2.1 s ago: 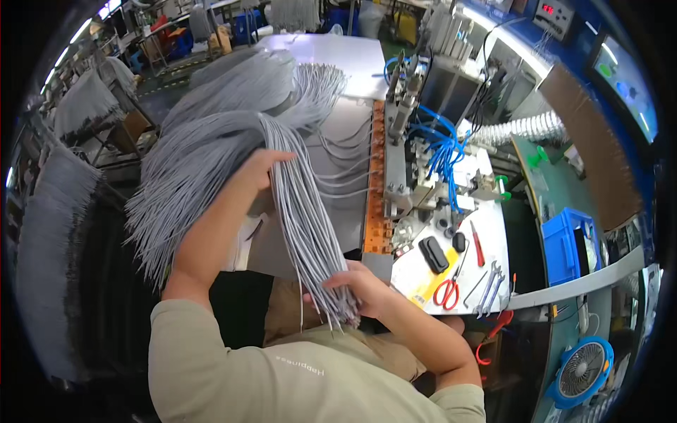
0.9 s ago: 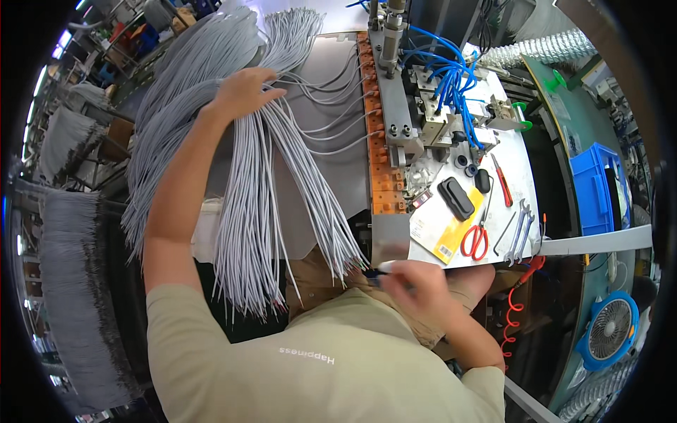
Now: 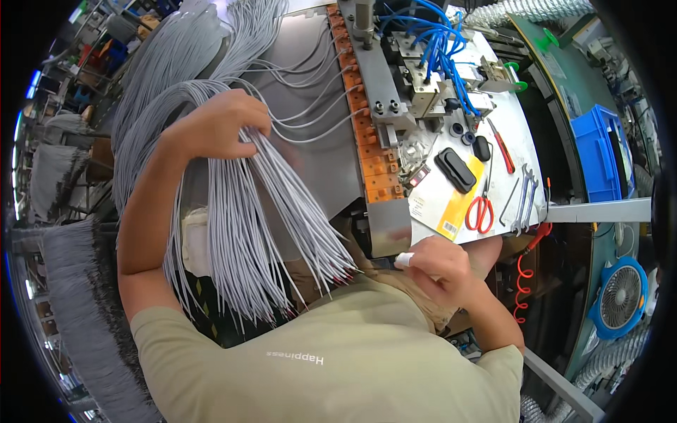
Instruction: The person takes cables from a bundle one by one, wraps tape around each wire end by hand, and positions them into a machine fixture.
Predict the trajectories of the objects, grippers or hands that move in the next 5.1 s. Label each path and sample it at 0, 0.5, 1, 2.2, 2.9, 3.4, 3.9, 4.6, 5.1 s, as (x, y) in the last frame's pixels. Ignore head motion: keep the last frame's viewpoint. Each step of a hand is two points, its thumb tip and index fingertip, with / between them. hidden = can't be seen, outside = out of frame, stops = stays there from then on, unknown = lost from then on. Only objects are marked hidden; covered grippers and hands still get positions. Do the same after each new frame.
large bundle of gray cables: (227, 148) (244, 123) stops
small bunch of gray cables: (296, 196) (331, 203) (323, 182) (323, 186) (321, 189) (324, 181) (324, 180) (325, 186) (323, 186)
gray cable: hidden hidden hidden (365, 187) (374, 169) (365, 154) stops
left hand: (256, 161)/(261, 141) (372, 219)/(385, 215) (372, 192)/(375, 195) (367, 192)/(363, 189) (356, 195)/(371, 184) (361, 187)/(370, 179) (366, 189)/(368, 172) (362, 193)/(365, 185) (356, 194)/(370, 180)
right hand: (416, 266)/(408, 261) (420, 208)/(424, 198) (396, 183)/(405, 174) (375, 196)/(383, 189) (395, 159)/(402, 168) (408, 160)/(407, 168) (381, 191)/(386, 181) (378, 191)/(384, 184) (399, 161)/(407, 168)

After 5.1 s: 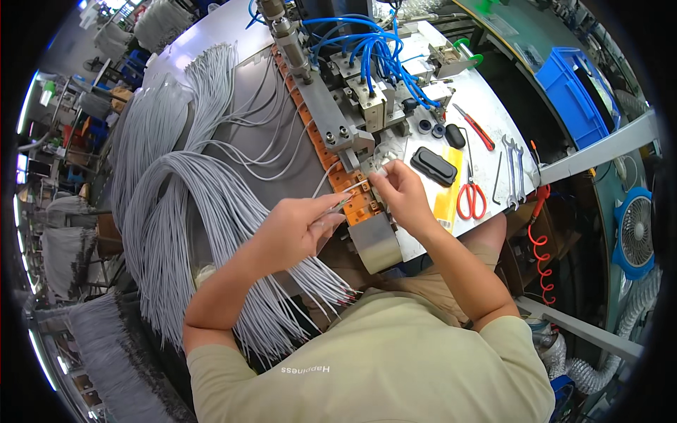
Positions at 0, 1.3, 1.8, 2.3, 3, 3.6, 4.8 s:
gray cable: (333, 198) (315, 185) (315, 185) (315, 185) hidden hidden hidden
gray cable: hidden (322, 208) (323, 212) (331, 199) (315, 183) stops
gray cable: hidden hidden hidden hidden (317, 205) (320, 211) (338, 193)
right hand: (370, 176)/(381, 180) (355, 207)/(354, 200) (354, 205)/(360, 201) (368, 175)/(376, 180) (364, 214)/(369, 209) (351, 207)/(351, 203) (368, 175)/(375, 181)

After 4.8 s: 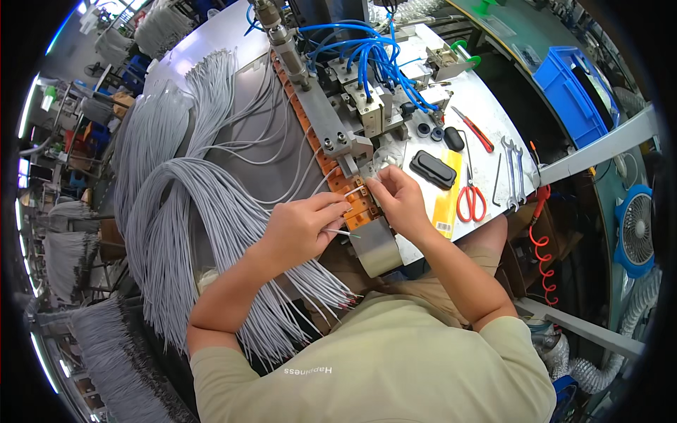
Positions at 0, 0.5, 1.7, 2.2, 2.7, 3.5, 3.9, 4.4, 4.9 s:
gray cable: (338, 199) (337, 199) (314, 189) (314, 189) hidden hidden hidden hidden hidden
gray cable: hidden hidden (322, 217) (323, 216) (337, 199) (316, 187) stops
left hand: (337, 222)/(346, 205) (337, 218)/(342, 203) (333, 218)/(335, 208) (333, 219)/(340, 212) (331, 211)/(338, 195) (334, 211)/(338, 202) (337, 211)/(339, 204) (335, 220)/(340, 215) (344, 241)/(357, 227)
right hand: (368, 181)/(375, 186) (374, 176)/(377, 182) (350, 218)/(350, 209) (349, 216)/(357, 207) (368, 180)/(373, 184) (362, 209)/(367, 206) (354, 210)/(353, 203) (352, 213)/(356, 203) (369, 183)/(377, 188)

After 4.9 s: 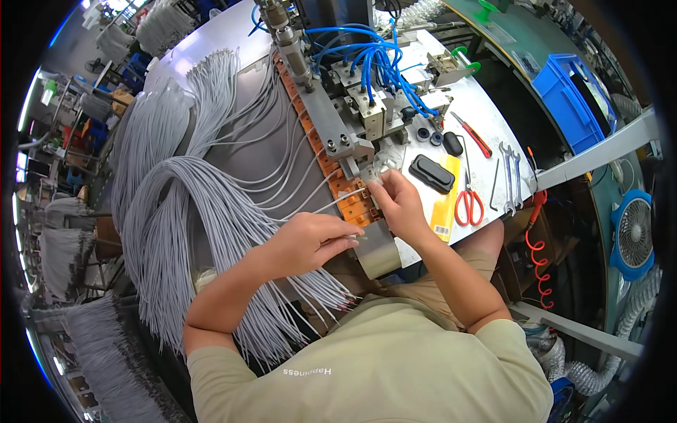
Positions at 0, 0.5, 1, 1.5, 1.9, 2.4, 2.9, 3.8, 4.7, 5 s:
small bunch of gray cables: (309, 239) (308, 229) (307, 228) (306, 229) (304, 221) (308, 221) (308, 221) (307, 225) (308, 219) (307, 219)
gray cable: (323, 208) (343, 199) (342, 199) (342, 198) (318, 190) (318, 190) (318, 190) hidden hidden hidden
gray cable: hidden hidden hidden hidden (322, 213) (326, 213) (327, 214) (343, 199) (319, 187) (319, 187)
left hand: (345, 243)/(358, 229) (339, 226)/(344, 211) (336, 225)/(341, 208) (338, 225)/(342, 207) (335, 212)/(338, 199) (337, 217)/(339, 208) (337, 219)/(340, 213) (338, 223)/(346, 212) (336, 214)/(340, 206) (336, 214)/(339, 204)
right hand: (369, 186)/(377, 191) (367, 181)/(374, 186) (368, 182)/(374, 187) (369, 180)/(374, 187) (382, 191)/(386, 196) (353, 217)/(356, 207) (354, 215)/(357, 210) (369, 181)/(376, 187) (355, 213)/(357, 204) (354, 213)/(355, 207)

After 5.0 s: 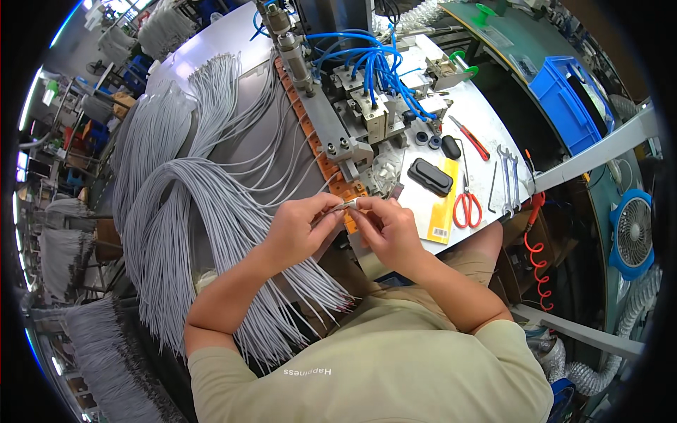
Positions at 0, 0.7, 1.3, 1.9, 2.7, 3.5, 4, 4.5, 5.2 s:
gray cable: (328, 213) (329, 214) (325, 213) (342, 201) (316, 191) (316, 191) (316, 191) hidden hidden
gray cable: hidden hidden hidden (312, 226) (319, 219) (320, 217) (321, 218) (330, 206) (314, 209)
left hand: (336, 216)/(339, 207) (335, 219)/(339, 209) (332, 208)/(339, 199) (338, 220)/(343, 210) (336, 218)/(342, 204) (337, 219)/(339, 207) (337, 220)/(340, 220) (329, 209)/(331, 201) (306, 234)/(312, 221)
right hand: (353, 215)/(354, 209) (352, 217)/(353, 209) (353, 204)/(361, 200) (367, 183)/(374, 190) (354, 220)/(356, 210) (353, 218)/(353, 209) (347, 212)/(355, 207) (368, 180)/(376, 187) (395, 177)/(396, 182)

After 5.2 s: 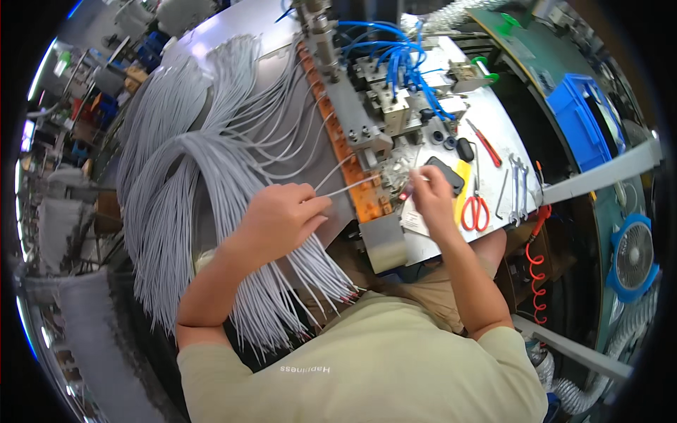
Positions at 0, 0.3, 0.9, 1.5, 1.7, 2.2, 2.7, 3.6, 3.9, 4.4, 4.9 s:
small bunch of gray cables: hidden hidden (298, 231) (312, 203) (316, 201) (317, 199) (318, 205) (315, 206) (320, 224) (318, 203) (321, 203)
gray cable: (326, 196) (300, 196) (300, 196) hidden hidden hidden hidden hidden hidden hidden hidden
gray cable: hidden hidden hidden hidden hidden (350, 210) (342, 211) (366, 196) (352, 202) (354, 185) (354, 185)
left hand: (317, 220)/(324, 208) (269, 246)/(269, 233) (334, 270)/(348, 252) (351, 210)/(353, 212) (356, 205)/(360, 202) (352, 202)/(355, 194) (351, 209)/(356, 196) (342, 195)/(348, 184) (345, 241)/(356, 230) (350, 205)/(356, 191) (353, 206)/(353, 199)
right hand: (410, 173)/(411, 178) (429, 187)/(430, 191) (415, 193)/(417, 195) (378, 368)/(388, 392) (390, 355)/(403, 385) (372, 203)/(375, 194) (365, 203)/(367, 199) (382, 181)/(393, 183) (380, 176)/(387, 181) (389, 174)/(394, 183) (367, 204)/(371, 197)

